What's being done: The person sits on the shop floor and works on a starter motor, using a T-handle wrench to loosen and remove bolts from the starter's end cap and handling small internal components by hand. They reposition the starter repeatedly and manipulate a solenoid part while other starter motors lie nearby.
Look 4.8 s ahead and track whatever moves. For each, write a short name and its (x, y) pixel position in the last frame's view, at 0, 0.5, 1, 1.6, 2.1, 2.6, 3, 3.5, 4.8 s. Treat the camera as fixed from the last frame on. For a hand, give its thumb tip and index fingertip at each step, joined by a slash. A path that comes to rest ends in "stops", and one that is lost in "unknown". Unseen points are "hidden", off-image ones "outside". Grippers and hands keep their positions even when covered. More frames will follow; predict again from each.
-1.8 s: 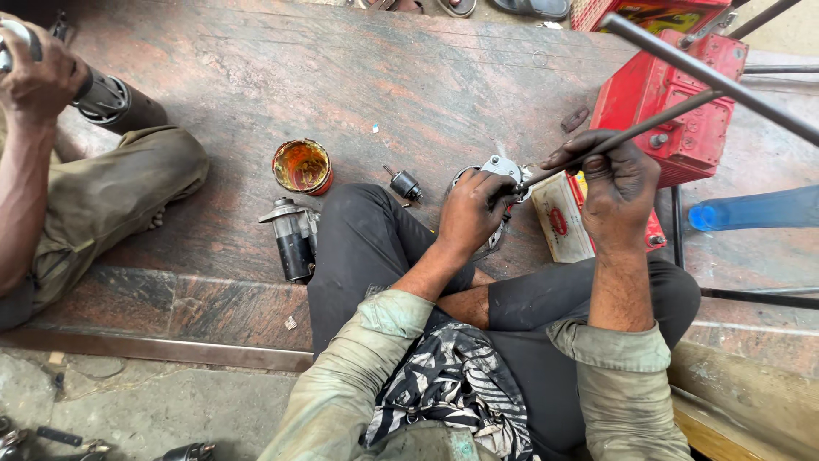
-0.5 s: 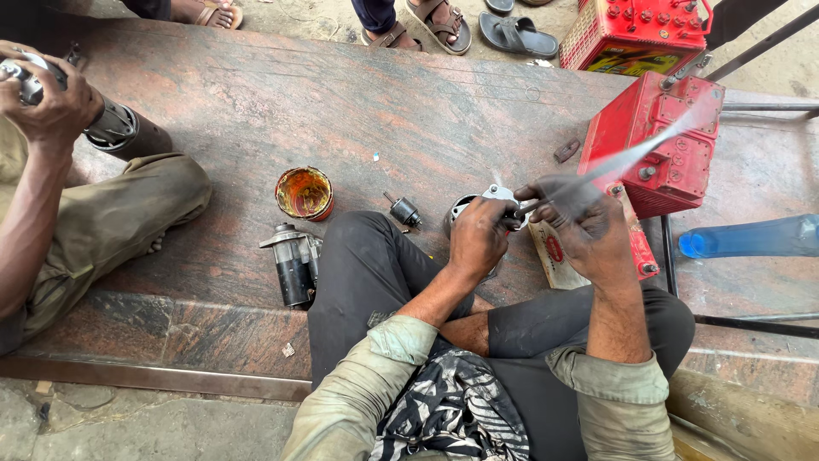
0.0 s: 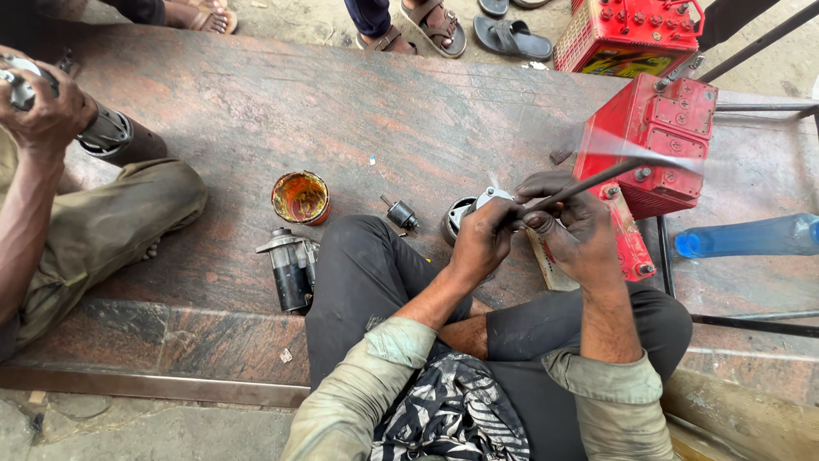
T-handle socket wrench: (591, 182) (588, 170) (596, 173) (601, 177) (601, 170) (588, 174) (578, 179) (568, 176) (591, 188)
right hand: (534, 216)/(531, 190) (527, 208)/(532, 193) (529, 197)/(522, 195) (535, 195)/(525, 190) (546, 193)/(531, 188) (526, 207)/(535, 196) (530, 206)/(526, 200) (523, 207)/(522, 192) (522, 219)/(521, 201)

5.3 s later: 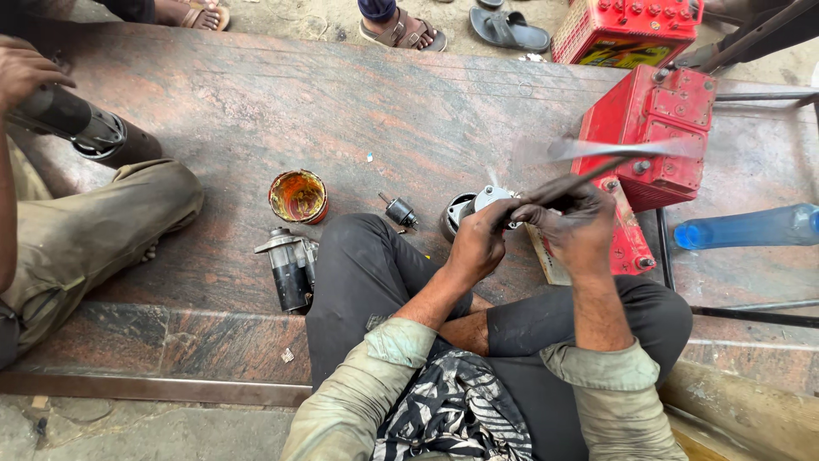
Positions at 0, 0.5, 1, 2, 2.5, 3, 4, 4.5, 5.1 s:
T-handle socket wrench: (589, 177) (582, 170) (578, 184) (569, 188) (574, 186) (589, 186) (555, 199) (550, 184) (575, 188)
left hand: (498, 225)/(519, 201) (510, 216)/(515, 199) (523, 223)/(515, 204) (510, 224)/(519, 207) (519, 227)/(517, 209) (501, 237)/(487, 188) (495, 238)/(487, 194) (501, 236)/(490, 191) (501, 234)/(492, 192)
right hand: (523, 210)/(534, 205) (534, 214)/(528, 195) (520, 214)/(524, 201) (533, 212)/(530, 206) (653, 237)/(720, 139) (649, 196)/(633, 179) (627, 177)/(592, 139) (626, 172)/(588, 128) (654, 167)/(619, 154)

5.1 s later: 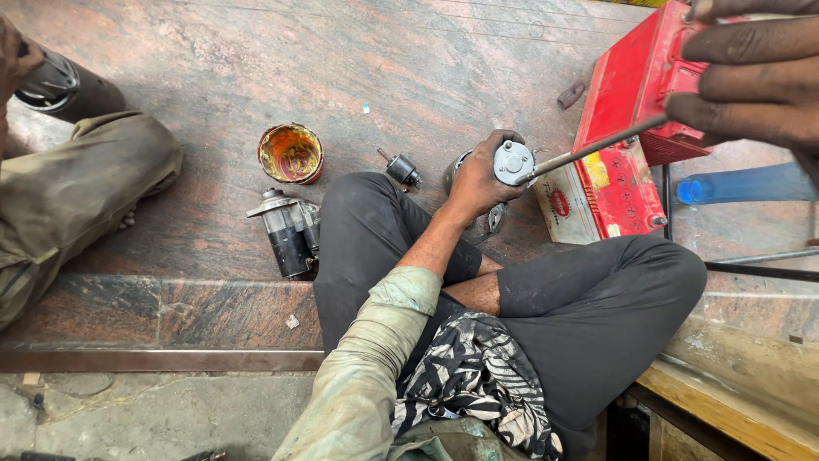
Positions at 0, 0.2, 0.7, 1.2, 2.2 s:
T-handle socket wrench: (621, 137) (620, 150) (612, 127) (605, 85) (608, 79)
left hand: (525, 188)/(517, 143) (525, 187)/(517, 140) (531, 189)/(521, 130) (514, 144)/(521, 134) (512, 136)/(515, 135)
right hand: (715, 112)/(677, 97) (702, 125)/(677, 110) (637, 110)/(623, 97) (659, 52)/(646, 37) (658, 29)/(652, 24)

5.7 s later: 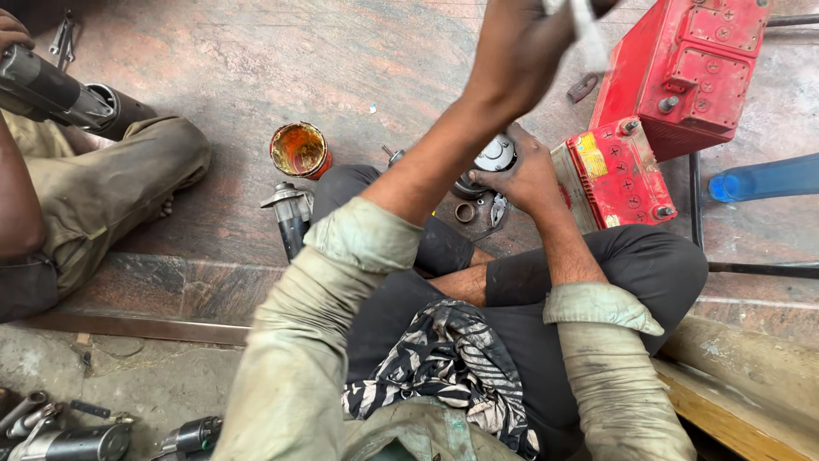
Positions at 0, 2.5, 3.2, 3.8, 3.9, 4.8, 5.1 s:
T-handle socket wrench: hidden hidden (555, 83) (567, 103) (562, 114) stops
starter motor with silver end cap: (493, 155) (483, 158) (489, 162) hidden hidden (472, 188) (470, 179)
right hand: (473, 178)/(494, 129) (468, 179)/(486, 141) (495, 166)/(512, 134) (489, 171)/(512, 128) (488, 174)/(510, 132) (467, 163)/(490, 125) (472, 155)/(498, 112)

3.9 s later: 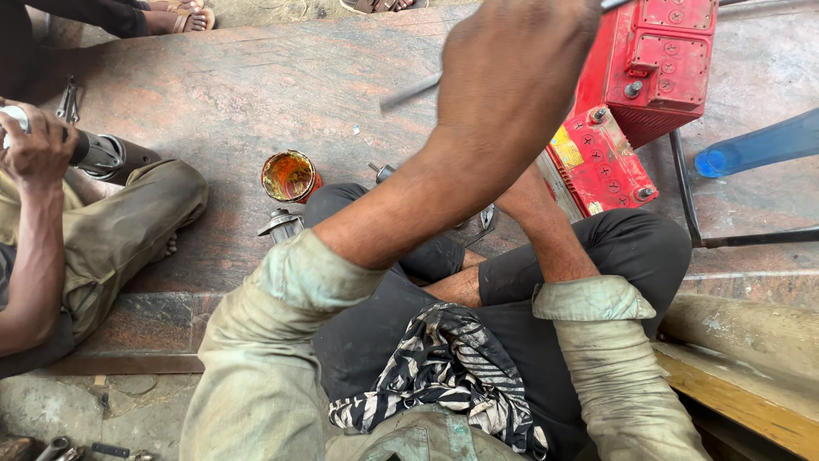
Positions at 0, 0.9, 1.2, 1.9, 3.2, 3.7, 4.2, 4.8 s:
T-handle socket wrench: (505, 83) (489, 80) (487, 76) (460, 103) (508, 92) (496, 59) (486, 58) (502, 68)
starter motor with silver end cap: hidden (451, 183) (446, 173) (433, 148) (440, 144) (448, 144) (451, 143) (456, 143)
left hand: (550, 32)/(559, 24) (527, 135)/(492, 103) (534, 128)/(497, 115) (471, 190)/(412, 98) (458, 161)/(437, 117) (447, 126)/(446, 112) (457, 130)/(456, 115) (471, 157)/(455, 112)
right hand: (460, 164)/(477, 121) (442, 158)/(460, 119) (444, 149)/(464, 103) (482, 107)/(456, 75) (555, 70)/(548, 44) (570, 30)/(537, 9) (524, 31)/outside (549, 16)/outside

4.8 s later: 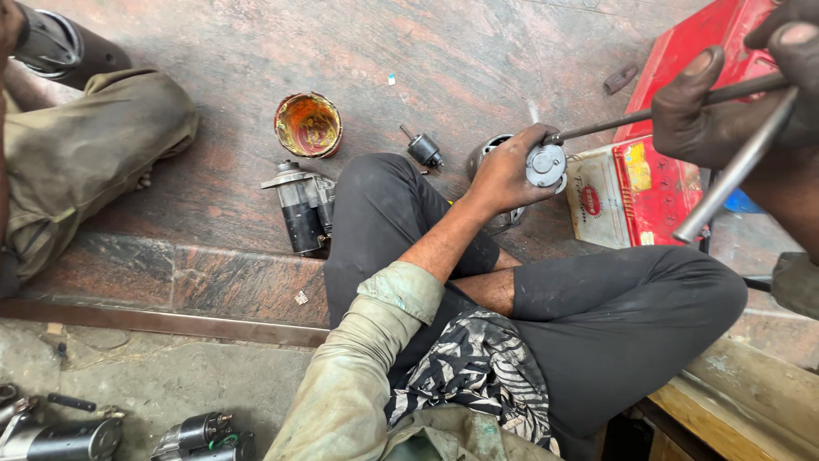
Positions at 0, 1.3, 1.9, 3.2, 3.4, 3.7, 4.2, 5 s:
T-handle socket wrench: (646, 115) (654, 153) (672, 191) (659, 133) (657, 135) (672, 128) (686, 119) (656, 119)
left hand: (556, 187)/(552, 132) (560, 192)/(567, 159) (560, 201)/(564, 136) (556, 191)/(551, 138) stops
right hand: (732, 75)/(767, 57) (749, 118)/(780, 106) (727, 155)/(784, 141) (753, 93)/outside (751, 101)/(809, 85) (763, 81)/outside (755, 102)/outside (737, 62)/(785, 62)

